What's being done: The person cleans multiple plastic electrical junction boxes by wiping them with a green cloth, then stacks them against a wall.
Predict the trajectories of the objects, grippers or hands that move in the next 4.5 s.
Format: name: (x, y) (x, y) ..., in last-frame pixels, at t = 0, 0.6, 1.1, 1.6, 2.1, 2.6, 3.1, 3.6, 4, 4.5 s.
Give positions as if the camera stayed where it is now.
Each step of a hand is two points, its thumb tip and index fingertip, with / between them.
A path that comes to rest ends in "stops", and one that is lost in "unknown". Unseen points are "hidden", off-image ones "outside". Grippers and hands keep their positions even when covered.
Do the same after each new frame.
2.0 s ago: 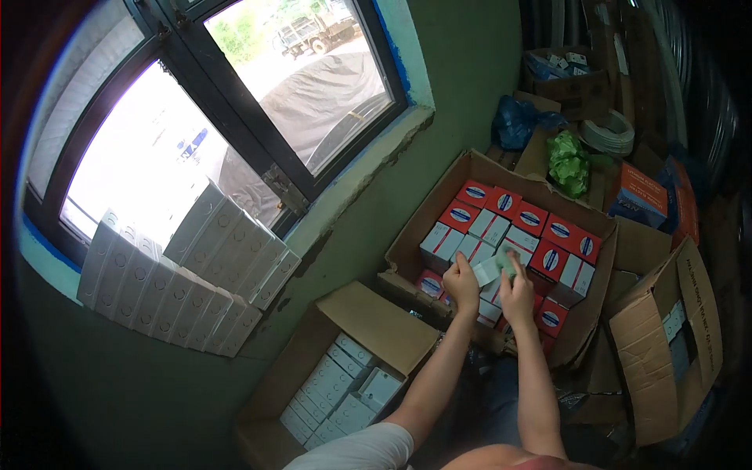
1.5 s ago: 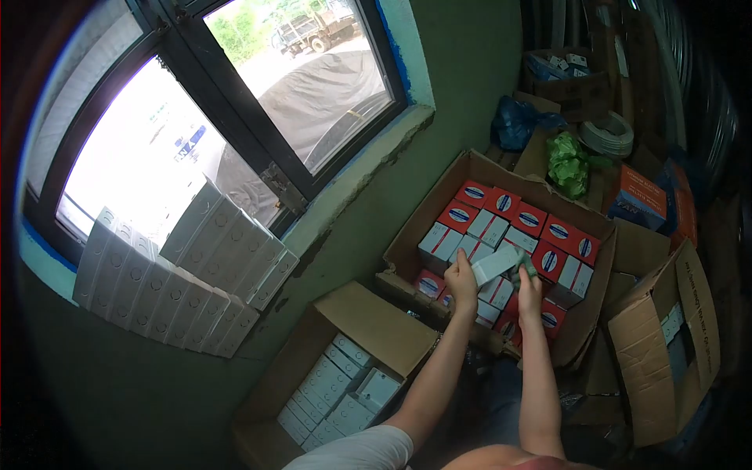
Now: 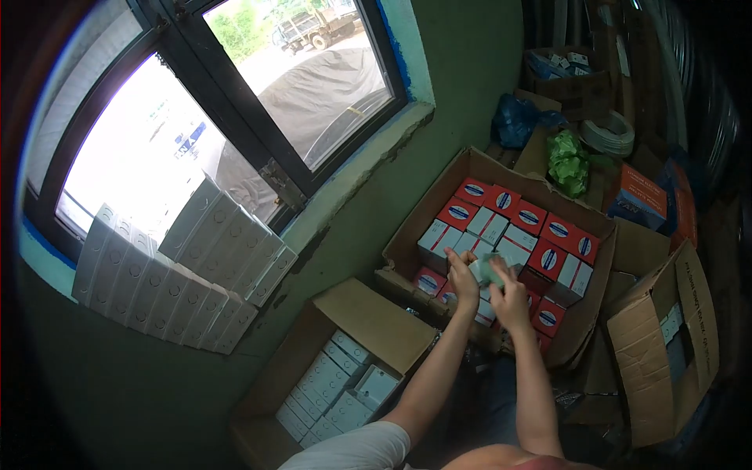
white plastic junction box: (482, 268) (496, 259) (498, 262) (506, 261) (515, 287) (491, 281) (493, 267) (500, 270) (496, 266) (484, 253)
green cloth: (491, 271) (509, 262) (516, 264) (535, 258) (537, 260) (499, 269) (497, 266) (514, 264) (503, 260) (480, 262)
left hand: (443, 251)/(472, 268) (458, 248)/(480, 267) (453, 250)/(479, 271) (463, 244)/(477, 269) (516, 290)/(521, 273) (483, 251)/(483, 271) (475, 247)/(480, 269) (475, 250)/(479, 270) (473, 248)/(480, 270) (447, 247)/(474, 246)
right hand: (494, 286)/(493, 261) (509, 276)/(509, 252) (517, 275)/(522, 251) (534, 268)/(535, 252) (538, 268)/(539, 254) (503, 280)/(506, 258) (506, 278)/(508, 262) (525, 274)/(519, 250) (514, 279)/(506, 254) (492, 280)/(489, 250)

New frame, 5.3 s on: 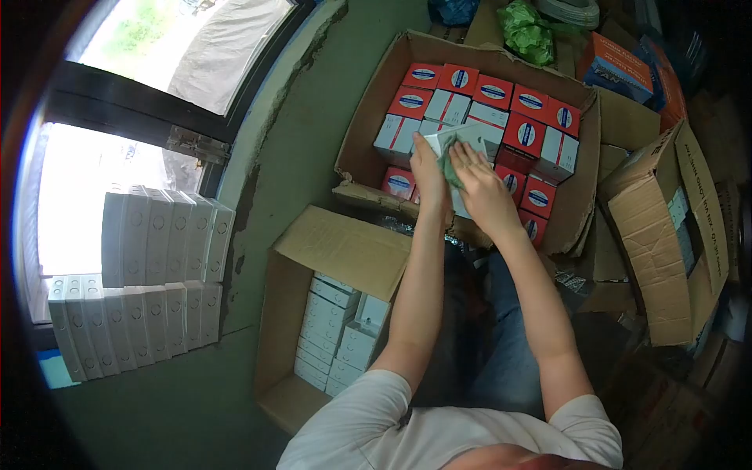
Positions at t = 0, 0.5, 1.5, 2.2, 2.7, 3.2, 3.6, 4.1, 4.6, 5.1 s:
white plastic junction box: (454, 155) (454, 158) (455, 172) (433, 147) (422, 146) (427, 152) (434, 156) (445, 159) (444, 159) (462, 163)
green cloth: (452, 163) (452, 156) (462, 153) (451, 167) (440, 190) (462, 168) (464, 173) (475, 171) (463, 168) (459, 178)
left hand: (412, 136)/(448, 138) (404, 137)/(440, 136) (416, 135)/(449, 140) (376, 152)/(402, 132) (369, 161)/(388, 137) (375, 152)/(397, 131) (381, 150)/(405, 136) (393, 146)/(425, 137) (398, 145)/(427, 137) (414, 143)/(444, 141)
right hand: (471, 179)/(455, 146) (466, 176)/(461, 142) (476, 171)/(462, 135) (466, 179)/(449, 149) (469, 195)/(438, 170) (484, 181)/(454, 156) (486, 179)/(460, 151) (493, 179)/(469, 150) (481, 175)/(465, 141) (483, 179)/(457, 144)

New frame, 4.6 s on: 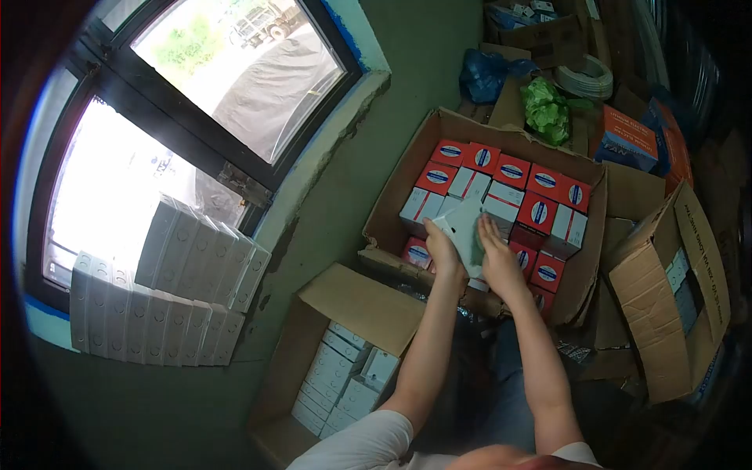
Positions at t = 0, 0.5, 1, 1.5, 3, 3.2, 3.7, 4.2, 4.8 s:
white plastic junction box: (462, 235) (477, 240) (483, 239) (464, 230) (491, 235) (497, 236) (502, 230) (510, 235) (483, 223)
green cloth: (477, 244) (472, 253) (472, 262) (472, 257) (499, 235) (502, 231) (521, 221) (526, 220) (479, 229)
left hand: (423, 219)/(448, 214) (437, 218)/(463, 218) (443, 218)/(471, 222) (434, 213)/(461, 209) (473, 219)/(483, 243) (476, 219)/(483, 245) (480, 219)/(487, 243) (501, 247)/(506, 223) (446, 202)/(461, 227)
right hand: (492, 251)/(481, 220) (494, 254)/(474, 223) (491, 259)/(466, 235) (489, 257)/(469, 234) (514, 238)/(498, 217) (520, 236)/(507, 213) (525, 227)/(519, 209) (533, 227)/(528, 207) (497, 239)/(480, 204)

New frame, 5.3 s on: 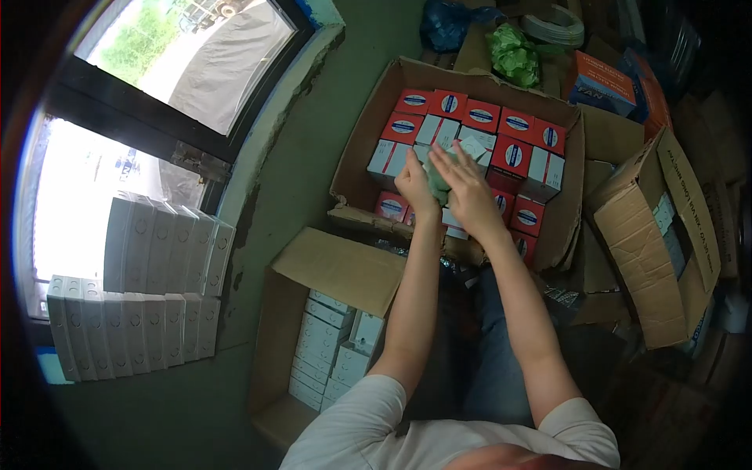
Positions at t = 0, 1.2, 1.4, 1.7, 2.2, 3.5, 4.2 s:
white plastic junction box: (458, 162) (473, 188) (463, 173) (444, 168) (445, 167) (449, 145) (468, 136)
green cloth: (438, 177) (487, 164) (467, 166) (444, 171) (448, 170) (494, 174) (519, 153)
left hand: (403, 150)/(424, 174) (480, 189)/(484, 183) (447, 158)/(456, 171) (424, 150)/(439, 164) (429, 150)/(443, 169) (451, 157)/(440, 146) (446, 152)/(422, 135)
right hand: (457, 185)/(433, 153) (497, 170)/(485, 148) (490, 175)/(476, 144) (470, 182)/(442, 145) (471, 181)/(449, 143) (494, 175)/(489, 158) (510, 147)/(498, 140)

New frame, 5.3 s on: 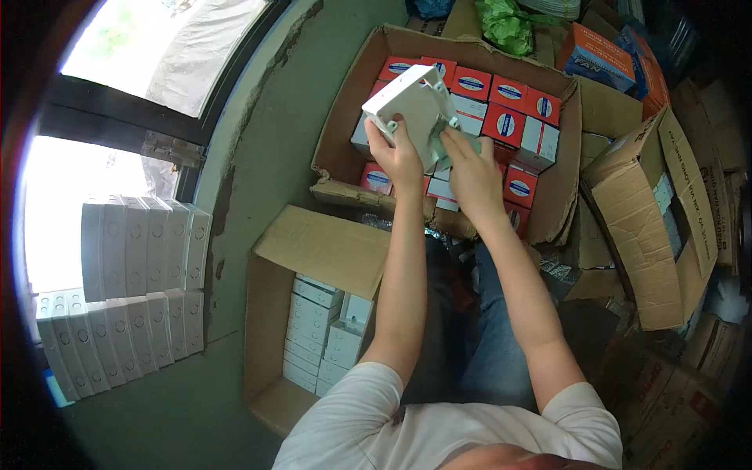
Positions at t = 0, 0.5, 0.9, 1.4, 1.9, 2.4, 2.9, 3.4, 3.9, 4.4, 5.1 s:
white plastic junction box: (411, 115) (426, 113) (451, 121) (478, 122) (463, 115) (499, 121) (472, 118) (458, 170) (385, 327) (381, 330) (399, 322)
green cloth: (441, 146) (450, 151) (468, 169) (479, 147) (459, 136) (480, 135) (453, 157) (456, 203) (409, 354) (438, 326) (444, 330)
left hand: (395, 116)/(387, 108) (366, 111)/(388, 103) (434, 122)/(421, 112) (460, 122)/(442, 106) (436, 121)/(420, 106) (461, 126)/(461, 114) (422, 117)/(449, 117) (415, 201)/(428, 181) (307, 355)/(368, 296) (374, 371)/(344, 336) (372, 359)/(358, 330)
right hand: (458, 164)/(446, 133) (461, 172)/(443, 152) (475, 179)/(462, 147) (483, 135)/(485, 127) (461, 148)/(465, 130) (474, 124)/(476, 123) (447, 165)/(454, 145) (453, 189)/(448, 172) (427, 356)/(396, 350) (446, 342)/(431, 328) (468, 330)/(447, 315)

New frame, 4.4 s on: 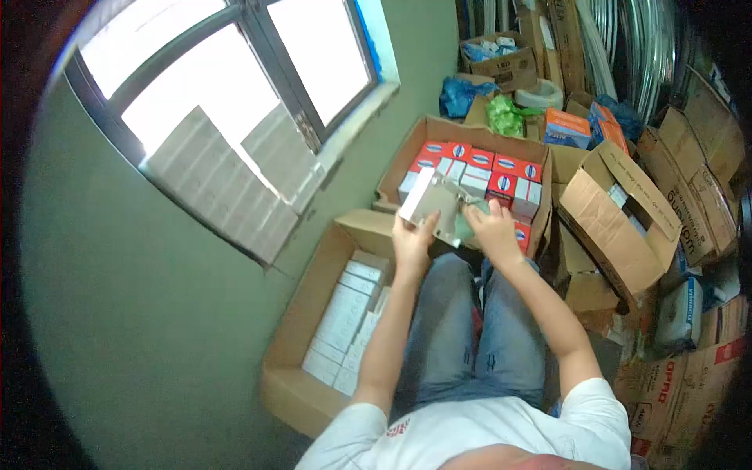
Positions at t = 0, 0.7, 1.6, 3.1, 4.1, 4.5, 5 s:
white plastic junction box: (442, 207) (451, 204) (465, 185) (483, 186) (471, 192) (474, 200) (429, 170)
green cloth: (470, 219) (473, 230) (486, 218) (473, 215) (472, 211) (468, 237) (484, 205)
left hand: (440, 218)/(422, 209) (441, 206)/(431, 202) (444, 189)/(439, 185) (466, 196)/(450, 177) (457, 210)/(436, 189) (457, 211)/(440, 194) (420, 185)/(401, 157)
right hand: (475, 236)/(467, 219) (487, 234)/(474, 213) (492, 224)/(485, 213) (482, 221)/(471, 202) (486, 219)/(473, 202) (480, 238)/(460, 220) (487, 212)/(488, 199)

